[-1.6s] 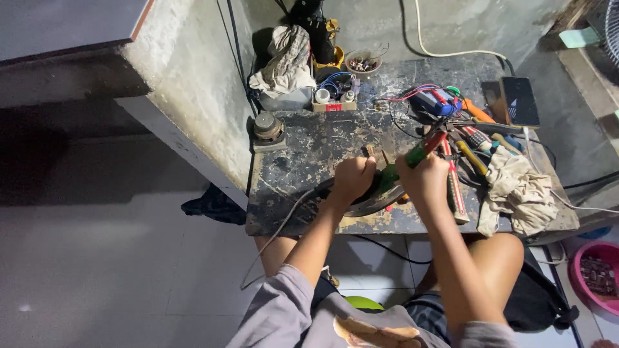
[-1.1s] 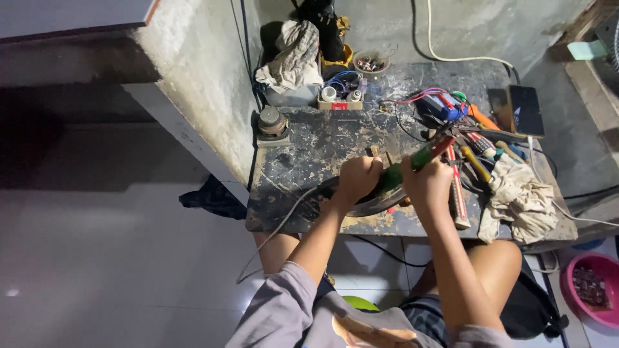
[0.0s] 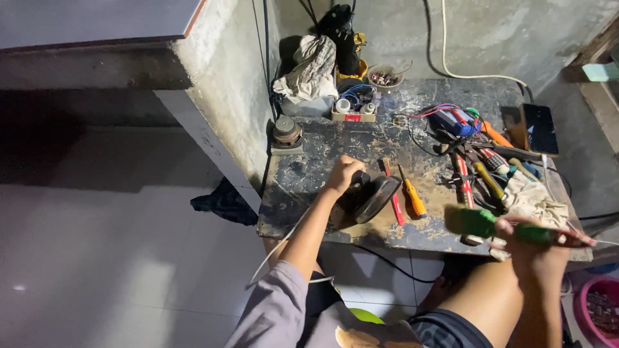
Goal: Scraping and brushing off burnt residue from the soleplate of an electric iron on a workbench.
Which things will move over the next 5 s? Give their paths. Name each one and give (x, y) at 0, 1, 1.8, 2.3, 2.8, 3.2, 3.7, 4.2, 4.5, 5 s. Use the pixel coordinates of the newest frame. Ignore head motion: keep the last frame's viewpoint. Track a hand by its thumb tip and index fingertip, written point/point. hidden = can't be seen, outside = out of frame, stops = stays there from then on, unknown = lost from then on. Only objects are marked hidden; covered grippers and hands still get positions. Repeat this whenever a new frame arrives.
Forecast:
black electric iron: (370, 198) (365, 199) (360, 209) (364, 199) (363, 205) (363, 204) (365, 203) (367, 204) (366, 204) (368, 211)
green paintbrush with red tip: (513, 230) (442, 253) (412, 199) (382, 158) (379, 159) (377, 166) (377, 167) (399, 144) (372, 170) (395, 195)
left hand: (364, 167)/(351, 175) (357, 164)/(350, 171) (349, 154)/(363, 175) (353, 146)/(371, 168) (354, 148)/(370, 165) (353, 146)/(372, 167) (355, 149)/(371, 170) (355, 149)/(374, 154) (357, 148)/(377, 162) (367, 154)/(385, 163)
right hand: (499, 223)/(504, 219) (452, 252)/(451, 250) (400, 205)/(403, 202) (383, 159)/(382, 159) (381, 158)/(389, 161) (380, 168)/(381, 165) (367, 177)/(373, 166) (394, 147)/(395, 152) (362, 179)/(377, 171) (388, 210)/(384, 204)

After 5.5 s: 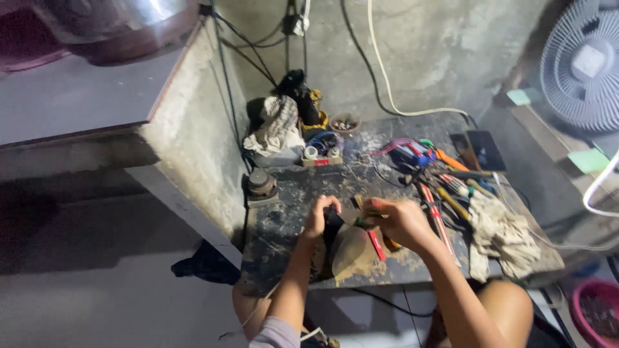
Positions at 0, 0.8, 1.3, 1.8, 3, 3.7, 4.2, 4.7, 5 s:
green paintbrush with red tip: (369, 218) (331, 204) (351, 226) (341, 213) (342, 208) (380, 216) (344, 186) (362, 189) (350, 199)
left hand: (328, 192)/(341, 209) (331, 202)/(334, 206) (339, 205)/(338, 206) (327, 194)/(341, 210) stops
right hand: (369, 221)/(370, 215) (332, 216)/(323, 207) (338, 232)/(338, 230) (337, 214)/(339, 217) (339, 212)/(337, 220) (390, 223)/(386, 220) (338, 179)/(340, 178) (360, 177)/(360, 180) (346, 196)/(346, 199)

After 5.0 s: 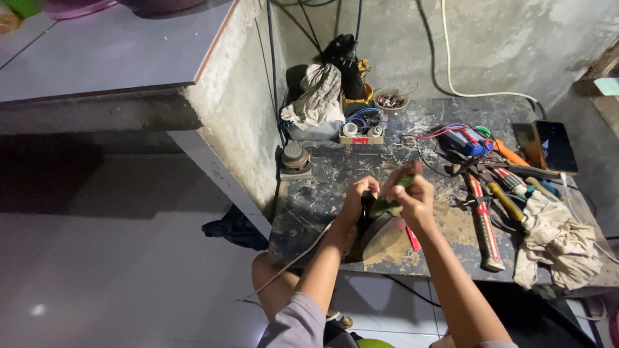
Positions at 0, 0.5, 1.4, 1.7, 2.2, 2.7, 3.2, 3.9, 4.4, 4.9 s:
green paintbrush with red tip: (397, 189) (394, 182) (400, 182) (391, 187) (394, 178) (392, 183) (402, 177) (403, 176) (378, 188) (377, 195)
right hand: (393, 186)/(391, 188) (385, 180)/(382, 178) (401, 169)/(394, 180) (389, 180)/(385, 185) (388, 169)/(387, 174) (394, 168)/(390, 177) (403, 170)/(396, 174) (402, 172)/(396, 175) (364, 185)/(366, 184) (363, 198)/(363, 194)

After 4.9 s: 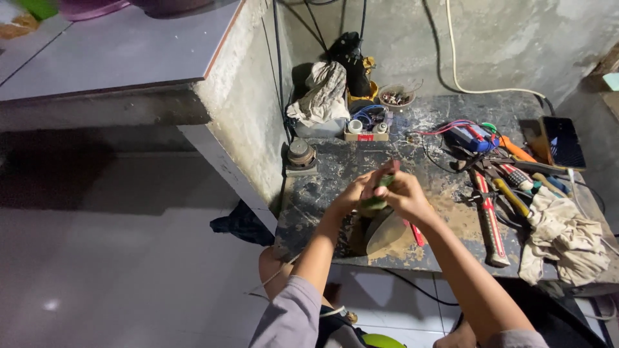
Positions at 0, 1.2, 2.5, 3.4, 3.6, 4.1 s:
black electric iron: (378, 230) (382, 219) (390, 218) (387, 206) (387, 205) (391, 210)
green paintbrush with red tip: (381, 189) (525, 309) (492, 317) (418, 245) (428, 248) (409, 198)
left hand: (377, 173)/(385, 172) (345, 182)/(352, 167) (379, 203)/(375, 213) (371, 198)/(368, 217) (370, 198)/(365, 218) (371, 198)/(379, 212)
right hand: (368, 192)/(367, 188) (538, 304)/(530, 303) (523, 298)/(495, 299) (424, 268)/(428, 259) (439, 267)/(442, 262) (408, 205)/(411, 204)

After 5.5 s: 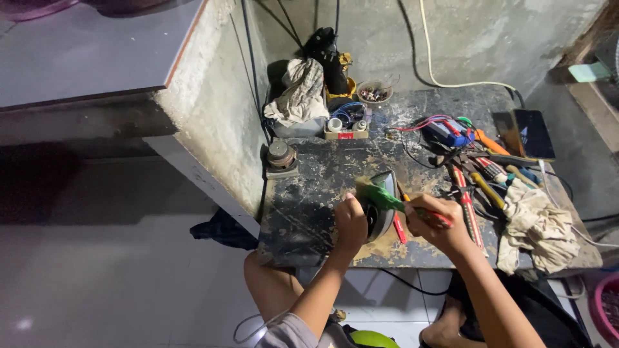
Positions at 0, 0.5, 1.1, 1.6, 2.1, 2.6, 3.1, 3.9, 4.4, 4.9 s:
black electric iron: (375, 208) (372, 206) (369, 210) (362, 216) stops
green paintbrush with red tip: (399, 204) (425, 211) (413, 238) (419, 252) (399, 265) (398, 246) (403, 244) (402, 215) (391, 255) (404, 260)
left hand: (349, 194)/(360, 217) (346, 196)/(359, 211) (341, 203)/(357, 207) (329, 213)/(347, 222) (331, 215)/(350, 217) (340, 217)/(339, 212) (334, 213)/(349, 229) (332, 216)/(347, 210) (333, 216)/(348, 229) (333, 216)/(349, 214)
right hand: (403, 217)/(406, 211) (426, 207)/(429, 207) (426, 240)/(425, 251) (428, 262)/(423, 262) (407, 281)/(409, 285) (411, 246)/(412, 258) (413, 266)/(413, 262) (408, 225)/(407, 232) (404, 270)/(401, 269) (408, 264)/(407, 269)

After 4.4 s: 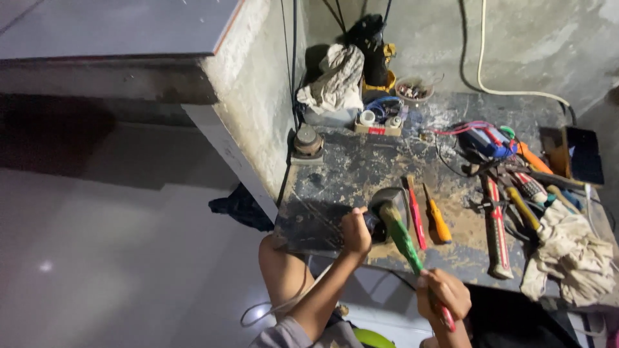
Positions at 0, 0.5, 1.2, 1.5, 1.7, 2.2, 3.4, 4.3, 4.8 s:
black electric iron: (384, 215) (385, 216) (385, 216) (383, 217) (382, 217) (390, 218) (390, 220) (385, 218) (388, 195)
green paintbrush with red tip: (414, 259) (425, 266) (426, 274) (445, 261) (435, 268) (452, 298) (463, 275) (438, 242) (419, 219)
left hand: (356, 210)/(369, 226) (355, 210)/(372, 211) (353, 211)/(372, 216) (354, 210)/(363, 224) (353, 211)/(368, 209) (371, 214)/(367, 216) (404, 186)/(396, 194) (399, 181)/(397, 192) (389, 200)/(376, 184)
right hand: (426, 277)/(422, 275) (429, 271)/(427, 275) (435, 282)/(433, 292) (454, 270)/(448, 280) (443, 283)/(442, 294) (466, 304)/(461, 304) (493, 282)/(482, 283) (459, 252)/(450, 247) (423, 235)/(424, 224)

